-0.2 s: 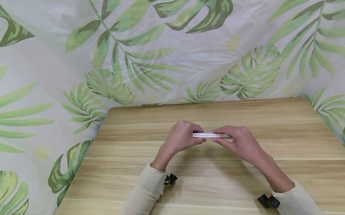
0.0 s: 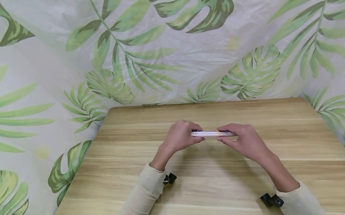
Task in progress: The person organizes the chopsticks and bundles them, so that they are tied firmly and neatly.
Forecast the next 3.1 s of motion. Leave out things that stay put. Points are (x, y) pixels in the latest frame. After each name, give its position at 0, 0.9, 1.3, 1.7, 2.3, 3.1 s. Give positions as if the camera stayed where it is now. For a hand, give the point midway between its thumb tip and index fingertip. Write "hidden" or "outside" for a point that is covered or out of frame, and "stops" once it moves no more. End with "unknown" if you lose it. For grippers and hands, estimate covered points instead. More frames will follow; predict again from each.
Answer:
left hand: (197, 136) (197, 138) (196, 137) (192, 137) (187, 137) (181, 138)
right hand: (211, 135) (207, 137) (212, 136) (217, 135) (221, 136) (219, 138)

